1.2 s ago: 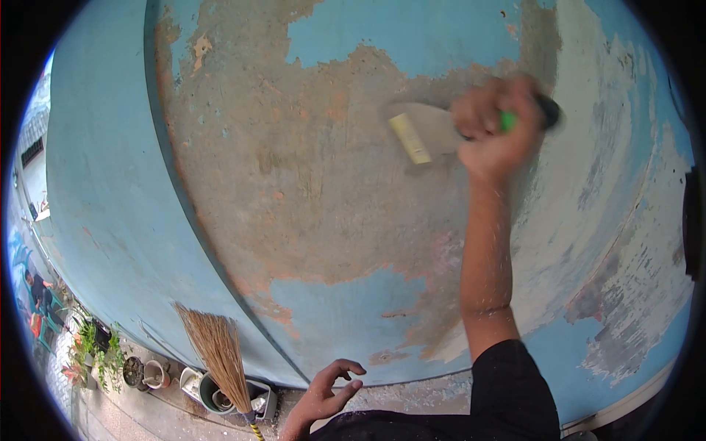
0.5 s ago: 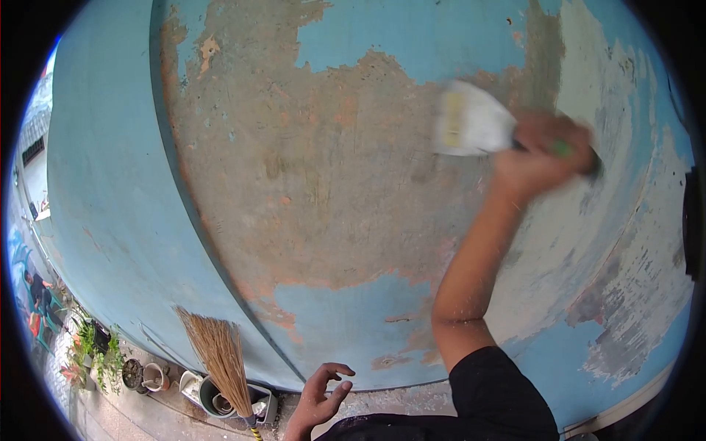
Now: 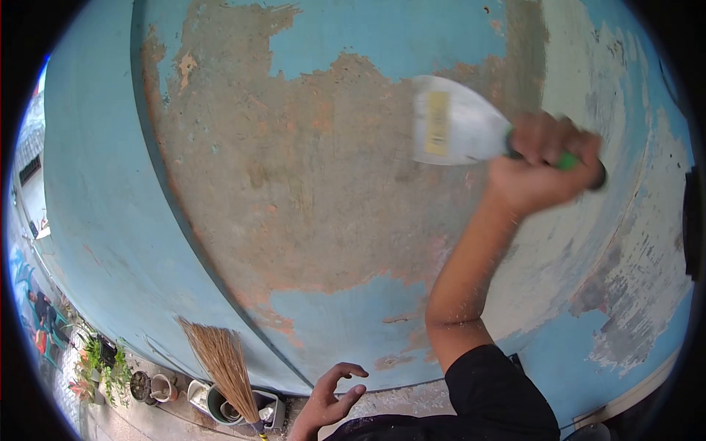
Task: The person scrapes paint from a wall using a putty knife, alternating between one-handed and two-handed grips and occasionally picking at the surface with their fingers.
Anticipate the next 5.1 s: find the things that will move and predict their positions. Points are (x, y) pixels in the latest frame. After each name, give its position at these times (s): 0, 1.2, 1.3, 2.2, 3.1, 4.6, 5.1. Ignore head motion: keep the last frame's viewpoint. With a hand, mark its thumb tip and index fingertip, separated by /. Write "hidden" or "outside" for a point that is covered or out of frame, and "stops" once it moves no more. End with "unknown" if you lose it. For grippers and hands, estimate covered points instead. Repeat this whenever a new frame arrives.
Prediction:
putty knife with green and black handle: (502, 139) (395, 381) (401, 379) (587, 204) (566, 94) (577, 96) (572, 100)
left hand: (363, 387)/(360, 375) (351, 394)/(359, 396) (353, 393)/(360, 394) (506, 291)/(503, 282) (475, 319)/(468, 313) (449, 250)/(438, 257) (452, 249)/(440, 257)
right hand: (552, 106)/(531, 134) (431, 361)/(421, 368) (438, 362)/(427, 368) (620, 185)/(609, 196) (604, 70)/(597, 87) (611, 77)/(600, 92) (608, 86)/(597, 101)

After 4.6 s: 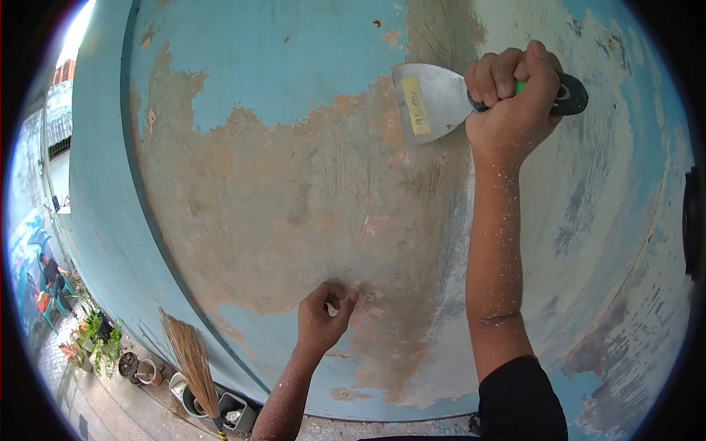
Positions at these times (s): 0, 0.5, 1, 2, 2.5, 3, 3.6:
putty knife with green and black handle: (472, 98) (464, 107) (477, 108) (470, 121) (375, 286) (353, 249) (336, 220)
left hand: (353, 296)/(341, 302) (356, 296)/(343, 302) (357, 297)/(344, 301) (355, 298)/(342, 300) (331, 285)/(336, 282) (307, 256)/(294, 211) (324, 215)/(313, 169)
right hand: (535, 47)/(523, 80) (530, 64)/(516, 97) (536, 63)/(521, 95) (493, 57)/(469, 100) (458, 288)/(420, 280) (377, 295)/(383, 269) (402, 263)/(375, 252)

